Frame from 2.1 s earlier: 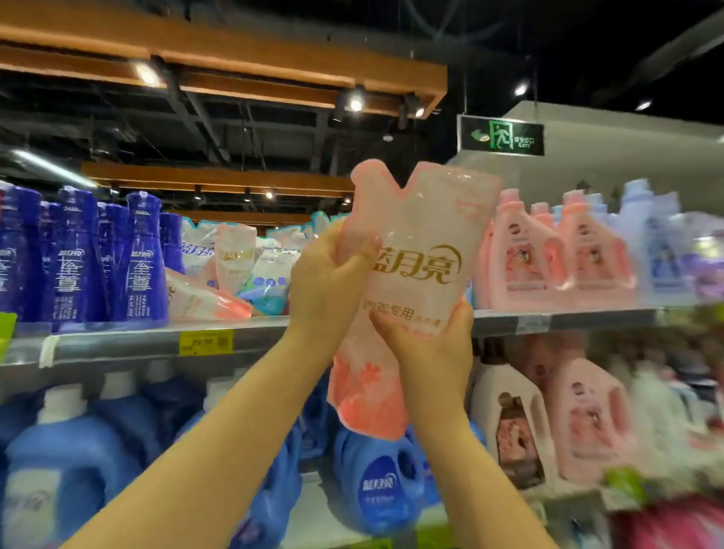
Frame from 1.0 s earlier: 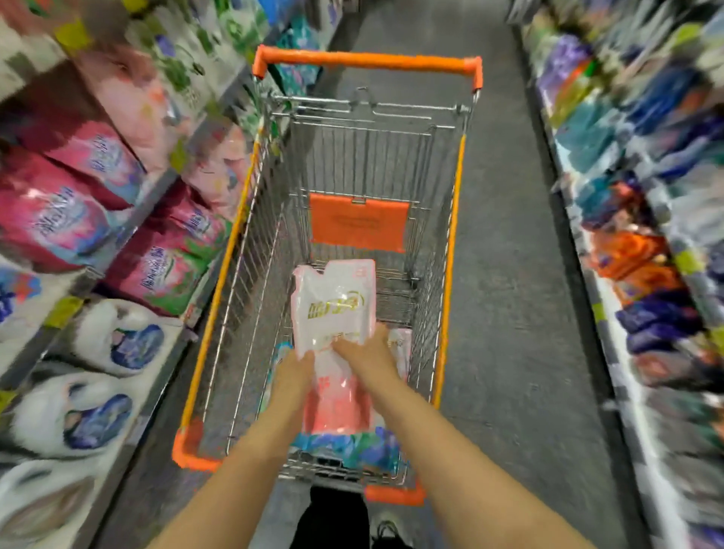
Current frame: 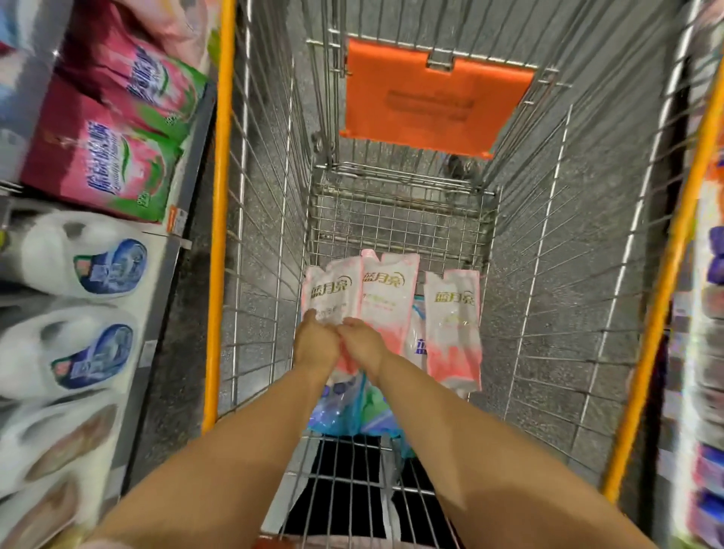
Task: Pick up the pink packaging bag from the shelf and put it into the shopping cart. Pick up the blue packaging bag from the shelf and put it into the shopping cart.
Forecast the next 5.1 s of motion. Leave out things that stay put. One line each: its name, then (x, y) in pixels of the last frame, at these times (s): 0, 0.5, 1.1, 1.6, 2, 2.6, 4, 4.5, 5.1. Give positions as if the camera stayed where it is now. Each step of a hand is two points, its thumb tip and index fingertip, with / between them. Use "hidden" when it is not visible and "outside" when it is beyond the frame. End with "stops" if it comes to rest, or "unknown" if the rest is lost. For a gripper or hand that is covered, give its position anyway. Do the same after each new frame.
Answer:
pink detergent refill pouch: (334, 311) (331, 330) stops
blue detergent refill pouch: hidden hidden hidden hidden hidden hidden hidden (612, 370) (444, 326)
left hand: (326, 330)/(313, 311) (342, 399)/(345, 381) unknown
right hand: (331, 334)/(328, 331) (356, 410)/(345, 389) unknown

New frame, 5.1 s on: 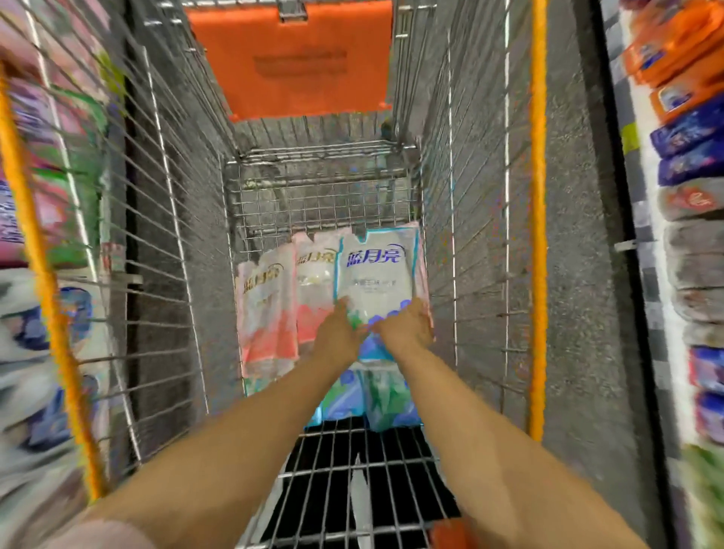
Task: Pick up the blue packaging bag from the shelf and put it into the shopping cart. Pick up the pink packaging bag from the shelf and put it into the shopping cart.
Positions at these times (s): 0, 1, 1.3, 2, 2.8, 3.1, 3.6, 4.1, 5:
blue detergent refill pouch: (379, 290) hidden hidden hidden hidden hidden hidden (380, 228) (380, 228)
pink detergent refill pouch: hidden hidden hidden hidden hidden hidden hidden (288, 270) (309, 292)

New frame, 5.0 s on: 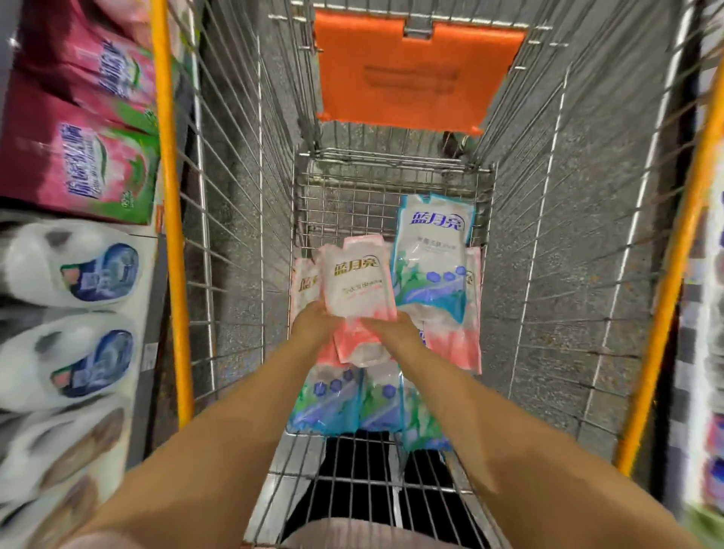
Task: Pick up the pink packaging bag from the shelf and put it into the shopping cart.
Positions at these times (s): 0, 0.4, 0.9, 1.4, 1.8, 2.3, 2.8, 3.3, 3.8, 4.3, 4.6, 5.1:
left hand: (346, 324)/(339, 310) (348, 348)/(339, 334) unknown
right hand: (352, 319)/(370, 317) (371, 354)/(386, 337) unknown

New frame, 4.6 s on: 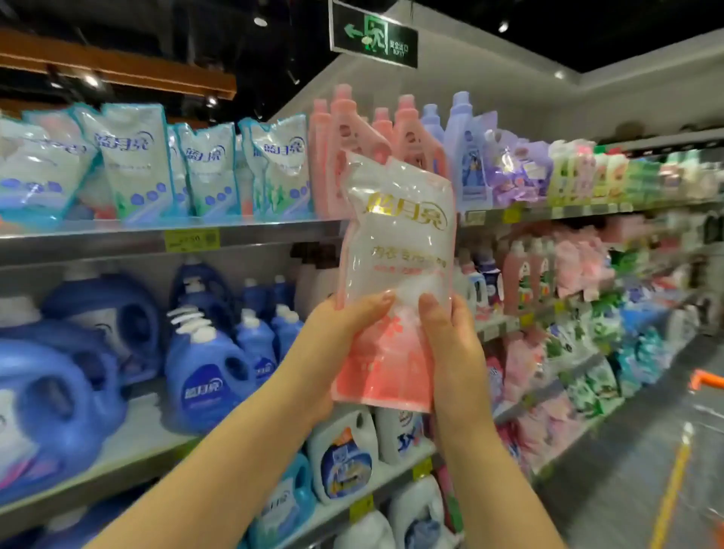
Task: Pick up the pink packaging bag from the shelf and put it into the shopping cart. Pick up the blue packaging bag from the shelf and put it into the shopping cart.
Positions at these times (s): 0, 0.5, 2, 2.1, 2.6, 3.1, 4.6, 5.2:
pink detergent refill pouch: (394, 283) outside outside outside stops
blue detergent refill pouch: (284, 166) (284, 166) (284, 166) (284, 166) (284, 166) (284, 166) (288, 177) (289, 82)
left hand: (395, 296)/(408, 299) outside outside outside outside outside (293, 199)/(268, 179) (293, 127)/(270, 80)
right hand: (414, 295)/(420, 273) outside outside outside outside outside (282, 196)/(291, 199) (283, 111)/(297, 78)

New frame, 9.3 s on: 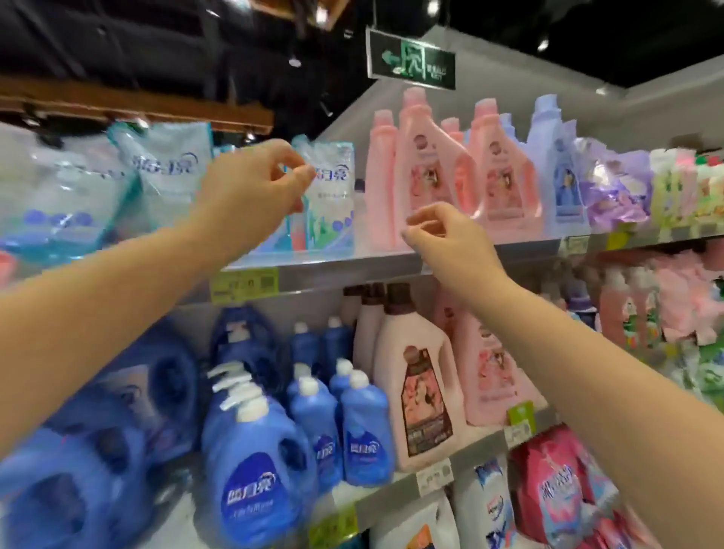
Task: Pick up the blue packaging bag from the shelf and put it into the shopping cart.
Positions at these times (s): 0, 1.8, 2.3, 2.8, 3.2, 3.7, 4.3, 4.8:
blue detergent refill pouch: (329, 196) (428, 45) outside hidden outside outside outside outside
left hand: (313, 162)/(312, 174) (431, 103)/(407, 33) unknown
right hand: (402, 226)/(401, 220) (421, 43)/(451, 45) unknown

